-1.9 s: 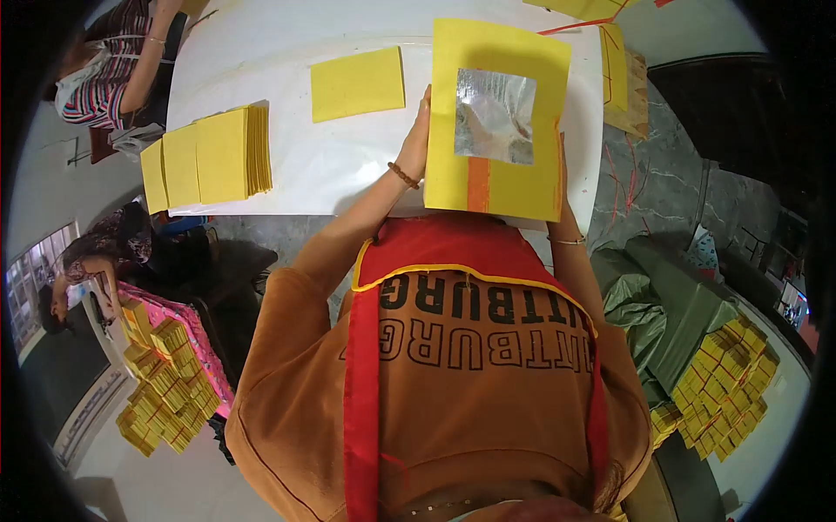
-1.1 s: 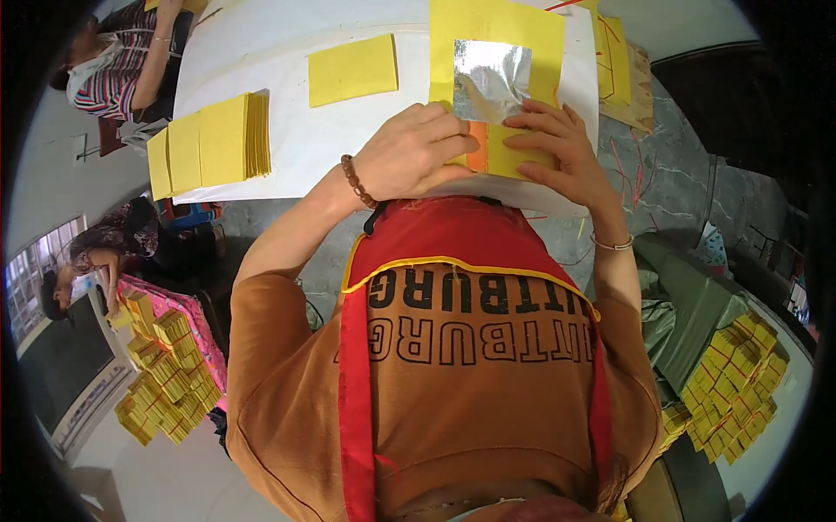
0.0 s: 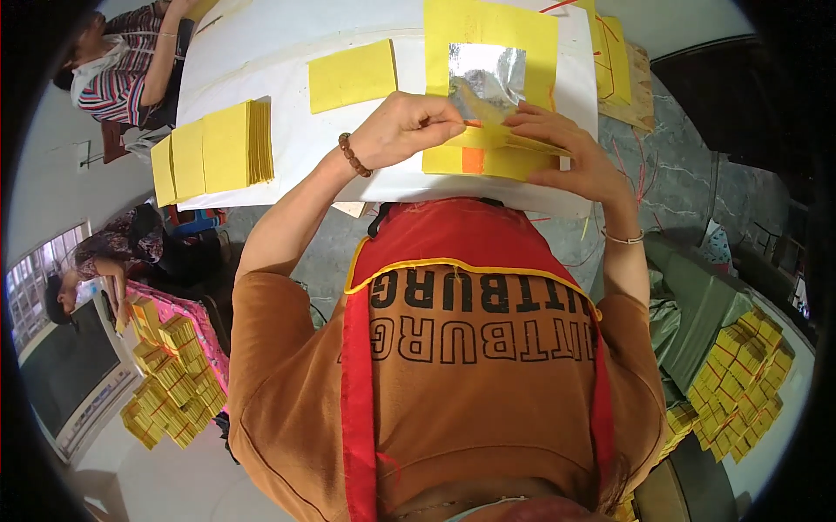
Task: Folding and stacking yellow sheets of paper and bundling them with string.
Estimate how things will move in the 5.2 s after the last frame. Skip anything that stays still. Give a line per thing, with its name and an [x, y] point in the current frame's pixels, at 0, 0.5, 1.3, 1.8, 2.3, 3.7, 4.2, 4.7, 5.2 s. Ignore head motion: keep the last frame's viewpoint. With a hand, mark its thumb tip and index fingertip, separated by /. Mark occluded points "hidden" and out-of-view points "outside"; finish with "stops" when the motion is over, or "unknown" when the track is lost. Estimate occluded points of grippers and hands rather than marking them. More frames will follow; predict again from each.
yellow paper sheets with silver foil: [490, 78] [492, 88] [493, 123] [504, 108] [496, 88] [492, 87] [494, 87] [494, 83] [388, 17]
left hand: [455, 131]/[451, 134] [451, 142]/[474, 104] [446, 182]/[471, 157] [452, 125]/[449, 123] [455, 111]/[438, 73] [500, 185]/[530, 120] [496, 184]/[523, 124] [485, 139]/[516, 106] [365, 62]/[387, 27]
right hand: [531, 164]/[515, 137] [532, 141]/[519, 120] [537, 169]/[520, 147] [537, 141]/[532, 131] [552, 113]/[566, 83] [543, 110]/[542, 95] [522, 179]/[522, 141] [571, 144]/[564, 123] [577, 140]/[577, 115]

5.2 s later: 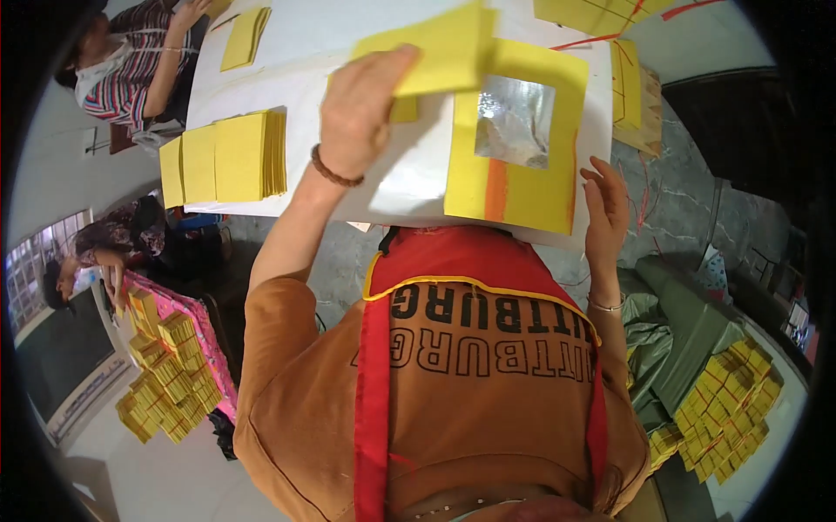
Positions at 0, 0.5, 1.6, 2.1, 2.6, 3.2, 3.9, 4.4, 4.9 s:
yellow paper sheets with silver foil: [421, 55] [374, 93] stops
left hand: [390, 93]/[416, 61] [368, 117]/[381, 94] [403, 125]/[411, 103] [477, 204]/[479, 190] [481, 183]/[470, 176] [474, 182]/[470, 174] [469, 174]/[467, 168] [449, 157]/[485, 145] [465, 163]/[492, 152]
right hand: [589, 184]/[592, 159] [581, 185]/[578, 166] [550, 203]/[548, 178] [547, 224]/[544, 184] [543, 227]/[544, 181] [555, 214]/[554, 182] [558, 203]/[555, 179] [555, 181]/[547, 157] [560, 182]/[536, 156]

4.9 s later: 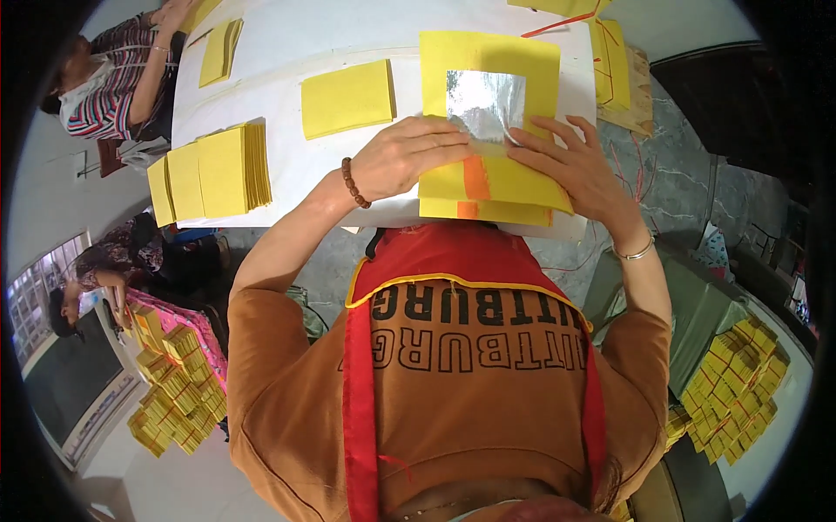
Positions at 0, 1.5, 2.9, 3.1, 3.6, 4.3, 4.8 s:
yellow paper sheets with silver foil: [490, 120] [487, 128] [487, 124] [487, 122] [489, 125] [490, 118] [345, 89]
left hand: [442, 161]/[468, 147] [443, 140]/[436, 107] [500, 226]/[521, 157] [495, 225]/[516, 159] [485, 170]/[513, 133] [484, 156]/[506, 123] [335, 105]/[349, 77]
right hand: [542, 173]/[515, 148] [537, 151]/[538, 128] [534, 149]/[537, 130] [518, 192]/[529, 147] [505, 209]/[512, 155] [541, 173]/[550, 127] [539, 183]/[553, 133]

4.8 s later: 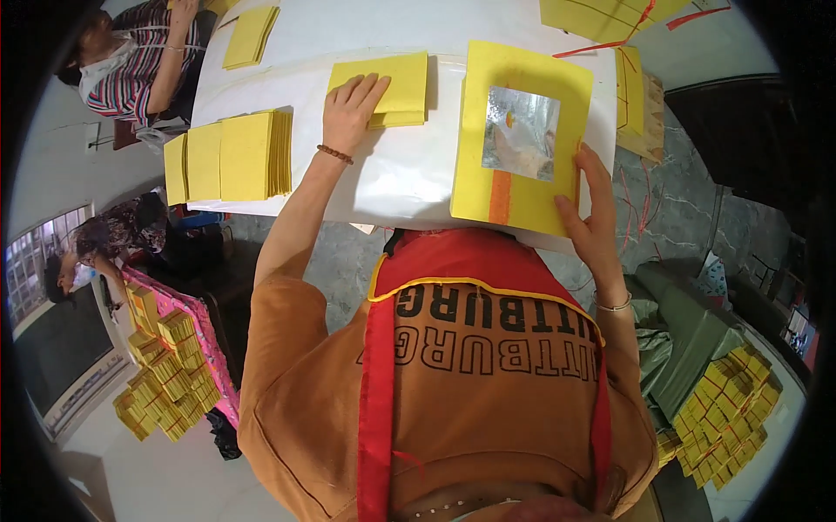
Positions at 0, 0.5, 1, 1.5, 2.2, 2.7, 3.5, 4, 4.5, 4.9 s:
yellow paper sheets with silver foil: [522, 136] [522, 136] [522, 136] [521, 139] [521, 128] [521, 125] [525, 164] [537, 154] [532, 137] [528, 134]
left hand: [366, 103]/[384, 76] [376, 127]/[389, 94] [400, 113]/[414, 76] [494, 214]/[503, 196] [487, 173]/[489, 177] [490, 169]/[491, 172] [475, 188]/[496, 177] [493, 158]/[488, 149] [490, 133]/[479, 129] [479, 124]/[467, 106]
right hand: [562, 197]/[580, 151] [558, 199]/[560, 167] [544, 203]/[547, 167] [557, 196]/[547, 172] [548, 230]/[549, 175] [552, 207]/[547, 171] [564, 214]/[548, 184] [563, 182]/[559, 175] [567, 160]/[578, 132] [563, 158]/[569, 134]

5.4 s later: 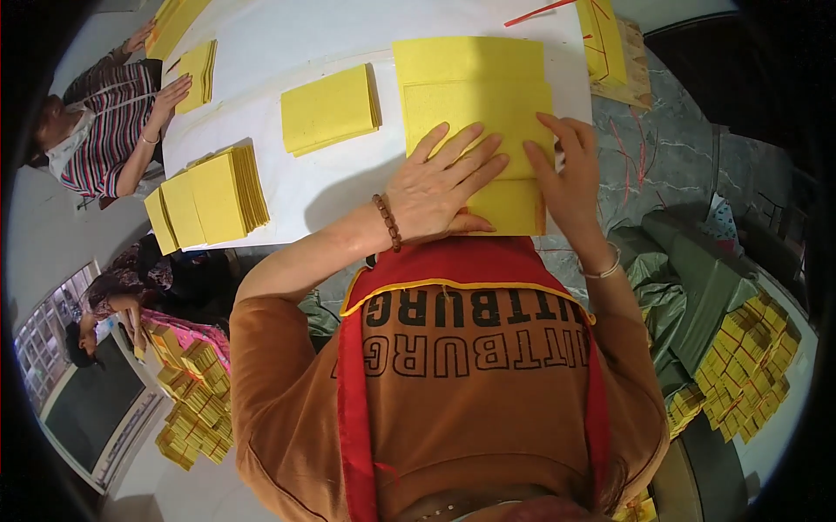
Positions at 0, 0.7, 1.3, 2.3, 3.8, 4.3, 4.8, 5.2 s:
yellow paper sheets with silver foil: [478, 130] [480, 129] [323, 103] stops
yellow paper sheets with silver foil: hidden hidden [475, 129] [475, 129] [472, 115] [475, 116] [477, 167] [487, 141]
left hand: [485, 225]/[502, 160] [471, 172]/[502, 134] [321, 122]/[331, 91] [387, 159]/[406, 125] [440, 172]/[438, 172] [419, 174]/[451, 156] [432, 226]/[452, 204] [430, 149]/[425, 138]
right hand: [528, 152]/[539, 117] [569, 155]/[562, 130] [557, 161]/[550, 142] [530, 179]/[530, 159] [558, 188]/[529, 164] [541, 168]/[533, 155] [523, 222]/[505, 199] [520, 178]/[520, 152]

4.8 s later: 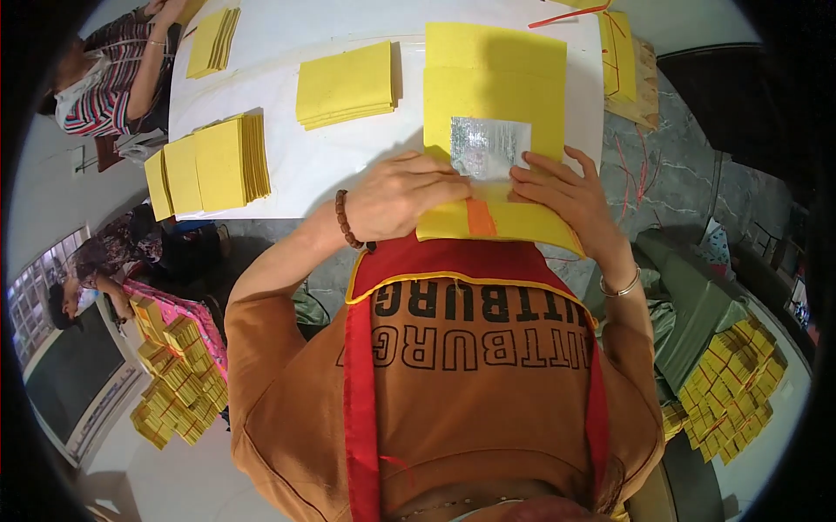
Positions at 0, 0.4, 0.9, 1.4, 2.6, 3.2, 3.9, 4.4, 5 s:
yellow paper sheets with silver foil: [494, 154] [506, 130] [497, 121] [494, 118] [497, 120] [352, 65] [347, 82] [341, 85] [341, 85]
left hand: [444, 207]/[466, 187] [450, 131]/[443, 122] [452, 109]/[446, 97] [446, 108]/[433, 92] [484, 169]/[508, 128] [339, 89]/[353, 61] [342, 117]/[355, 81] [467, 202]/[479, 166] [474, 162]/[470, 161]
right hand: [532, 213]/[517, 189] [533, 171]/[535, 146] [535, 150]/[545, 114] [533, 144]/[543, 108] [564, 170]/[545, 140] [598, 154]/[583, 139] [540, 187]/[534, 166] [534, 180]/[527, 167] [570, 171]/[533, 155]

